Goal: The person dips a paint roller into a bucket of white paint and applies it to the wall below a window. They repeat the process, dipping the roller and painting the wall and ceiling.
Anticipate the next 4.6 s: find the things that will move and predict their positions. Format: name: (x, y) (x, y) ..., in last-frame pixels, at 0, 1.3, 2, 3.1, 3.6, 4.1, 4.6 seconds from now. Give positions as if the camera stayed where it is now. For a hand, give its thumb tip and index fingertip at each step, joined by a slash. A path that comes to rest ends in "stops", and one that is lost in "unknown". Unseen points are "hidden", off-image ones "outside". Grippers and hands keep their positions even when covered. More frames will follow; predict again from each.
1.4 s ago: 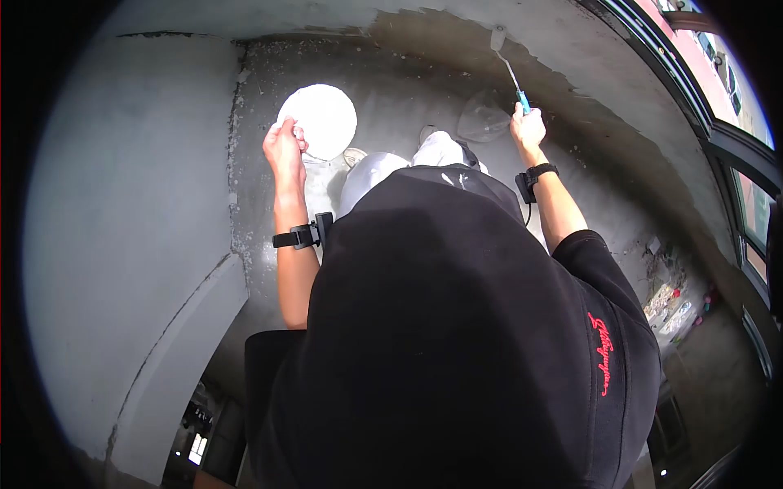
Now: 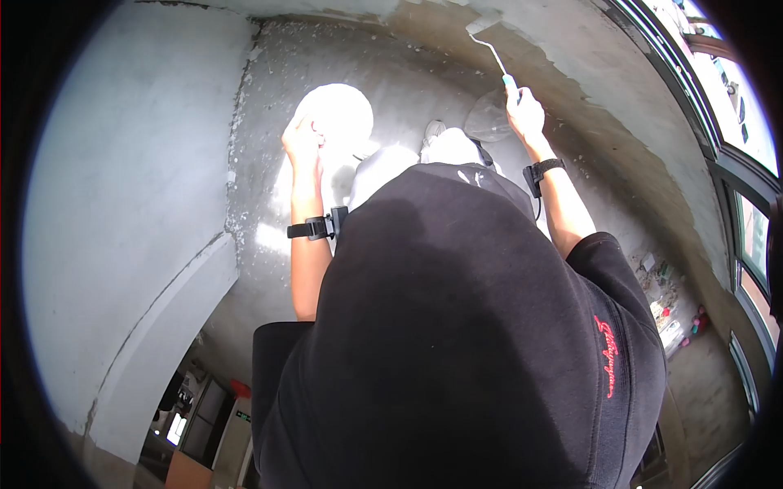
white paint bucket: (336, 120) (332, 138) (322, 126) (300, 132) (263, 141) (250, 151) (222, 115)
small paint roller with blue handle: (497, 59) (458, 34) (471, 15) (476, 25) (406, 45) (404, 17) (403, 11)
left hand: (309, 116)/(315, 121) (305, 137)/(310, 137) (297, 128)/(302, 129) (276, 135)/(281, 135) (257, 143)/(259, 152) (237, 153)/(241, 157) (202, 122)/(208, 123)
right hand: (508, 85)/(515, 99) (461, 49)/(454, 56) (469, 28)/(463, 26) (478, 33)/(473, 41) (409, 56)/(403, 67) (404, 29)/(396, 44) (400, 24)/(393, 36)

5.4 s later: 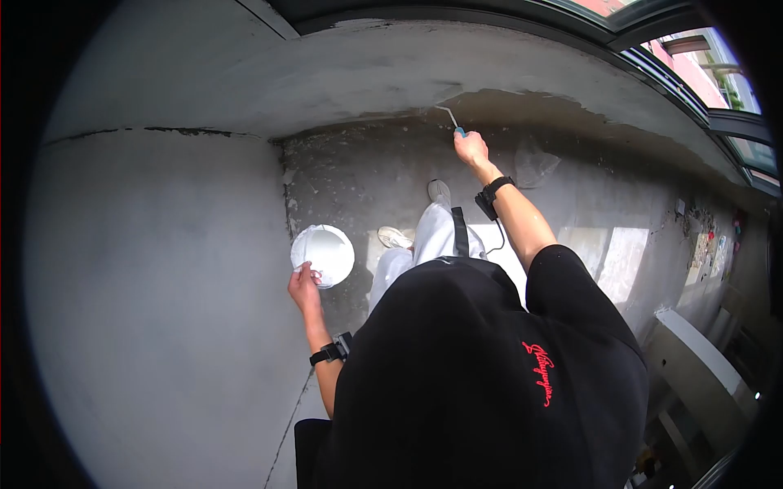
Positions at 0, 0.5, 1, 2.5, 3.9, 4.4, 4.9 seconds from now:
white paint bucket: (323, 256) (333, 267) (336, 274) (324, 260) (320, 248) (316, 254) (309, 253)
small paint roller with blue handle: (450, 114) (378, 117) (378, 113) (411, 111) (403, 115) (404, 115) (389, 119)
left hand: (306, 264)/(311, 263) (318, 280)/(324, 281) (321, 283)/(328, 285) (311, 271)/(317, 272) stops
right hand: (457, 132)/(464, 141) (396, 132)/(399, 127) (397, 134)/(400, 126) (430, 128)/(433, 120) (405, 124)/(414, 133) (408, 131)/(413, 141) (395, 129)/(401, 143)

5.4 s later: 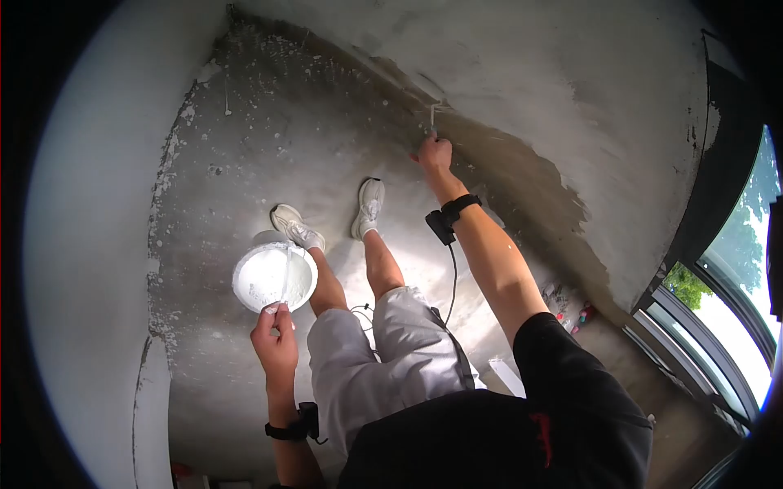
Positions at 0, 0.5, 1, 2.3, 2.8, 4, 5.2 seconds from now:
white paint bucket: (275, 275) (282, 262) (280, 241) (268, 270) (270, 266) (271, 262) (252, 284)
small paint roller with blue handle: (432, 117) (407, 109) (469, 121) (424, 108) (474, 115) (411, 86) (330, 66)
left hand: (282, 309)/(286, 310) (289, 296)/(292, 299) (284, 282)/(288, 285) (274, 301)/(280, 304) (279, 296)/(284, 298) (279, 293)/(285, 297) (271, 308)/(275, 308)
right hand: (430, 130)/(424, 143) (402, 122)/(398, 127) (480, 149)/(468, 161) (419, 130)/(410, 142) (473, 152)/(461, 169) (415, 112)/(404, 129) (327, 72)/(324, 82)

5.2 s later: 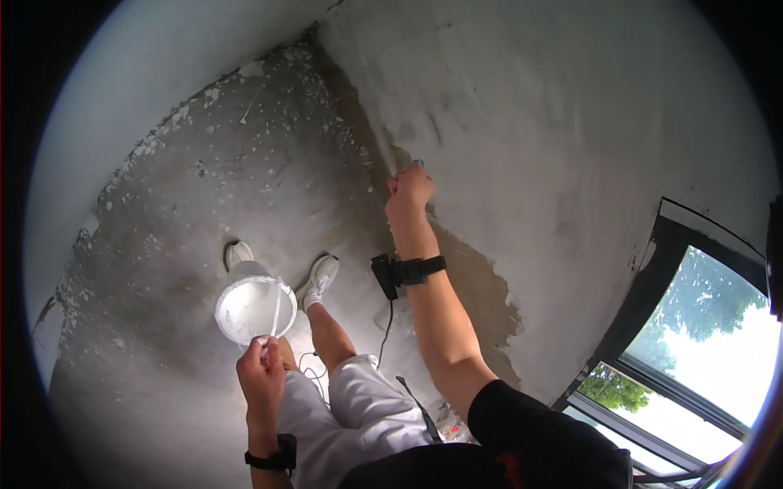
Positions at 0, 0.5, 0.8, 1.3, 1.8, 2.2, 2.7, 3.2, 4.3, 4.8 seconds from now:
white paint bucket: (256, 308) (243, 307) (234, 309) (227, 314) (218, 309) (199, 313) (189, 308) (219, 302) (283, 272) (279, 290)
small paint roller with blue handle: (420, 156) (443, 161) (411, 150) (472, 141) (415, 105) (461, 102) (390, 96) (376, 134) (484, 160) (477, 152)
left hand: (272, 341)/(271, 342) (259, 341)/(260, 342) (252, 342)/(252, 343) (246, 342)/(248, 344) (237, 339)/(239, 341) (216, 336)/(222, 341) (207, 336)/(212, 337) (232, 334)/(234, 334) (288, 311)/(285, 313) (299, 331)/(296, 334)
right hand: (414, 159)/(408, 165) (442, 172)/(432, 177) (409, 149)/(398, 154) (476, 151)/(467, 158) (401, 117)/(395, 118) (462, 111)/(464, 114) (384, 111)/(384, 110) (349, 169)/(349, 167) (490, 180)/(477, 174) (481, 172)/(467, 169)

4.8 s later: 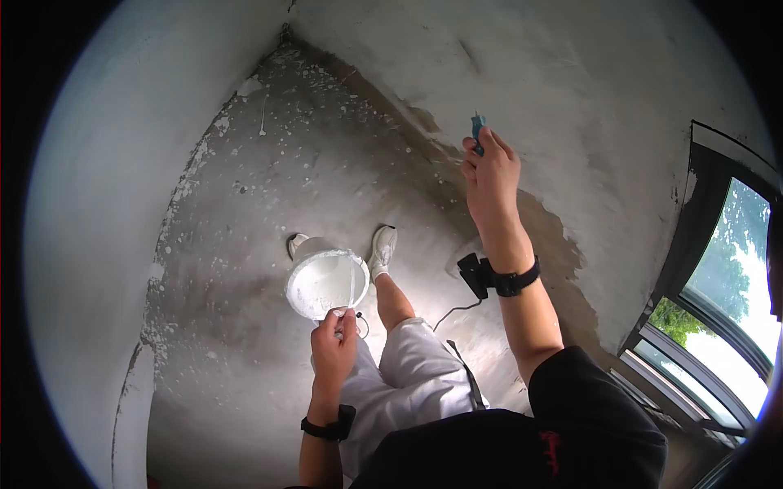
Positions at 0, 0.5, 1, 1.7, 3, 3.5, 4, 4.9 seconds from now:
white paint bucket: (328, 282) (321, 281) (334, 273) (372, 273) (380, 274) (369, 270) stops
small paint roller with blue handle: (476, 108) (394, 104) (458, 116) (455, 175) (521, 210) (476, 189) (459, 182) (468, 186)
left hand: (351, 313)/(351, 315) (344, 312)/(342, 312) (351, 304)/(351, 304) (381, 300)/(380, 302) (390, 300)/(386, 303) (378, 297)/(375, 300) stops
right hand: (486, 129)/(472, 127) (385, 113)/(385, 116) (467, 131)/(458, 136) (452, 186)/(445, 196) (520, 236)/(507, 244) (473, 200)/(467, 204) (460, 192)/(453, 200) (464, 194)/(460, 200)

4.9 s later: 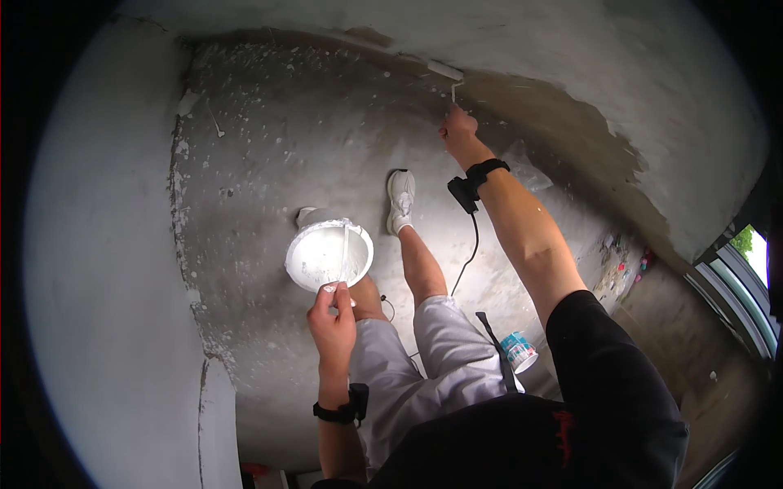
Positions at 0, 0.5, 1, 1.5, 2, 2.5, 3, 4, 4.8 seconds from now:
white paint bucket: (329, 254) (321, 259) (324, 261) (319, 258) (306, 260) (281, 260) (281, 255) stops
small paint roller with blue handle: (454, 93) (494, 105) (464, 92) (412, 87) (371, 59) (357, 57) (363, 61) (354, 62) (454, 88)
left hand: (342, 287)/(344, 289) (339, 290)/(341, 291) (341, 291)/(342, 291) (338, 288)/(340, 290) (326, 288)/(328, 289) (301, 288)/(304, 286) (299, 283)/(302, 280) stops
right hand: (453, 105)/(449, 114) (497, 132)/(491, 144) (475, 105)/(467, 113) (435, 111)/(444, 117) (394, 91)/(409, 87) (365, 89)/(380, 91) (367, 99)/(381, 102) (363, 93)/(376, 95) (464, 122)/(476, 125)

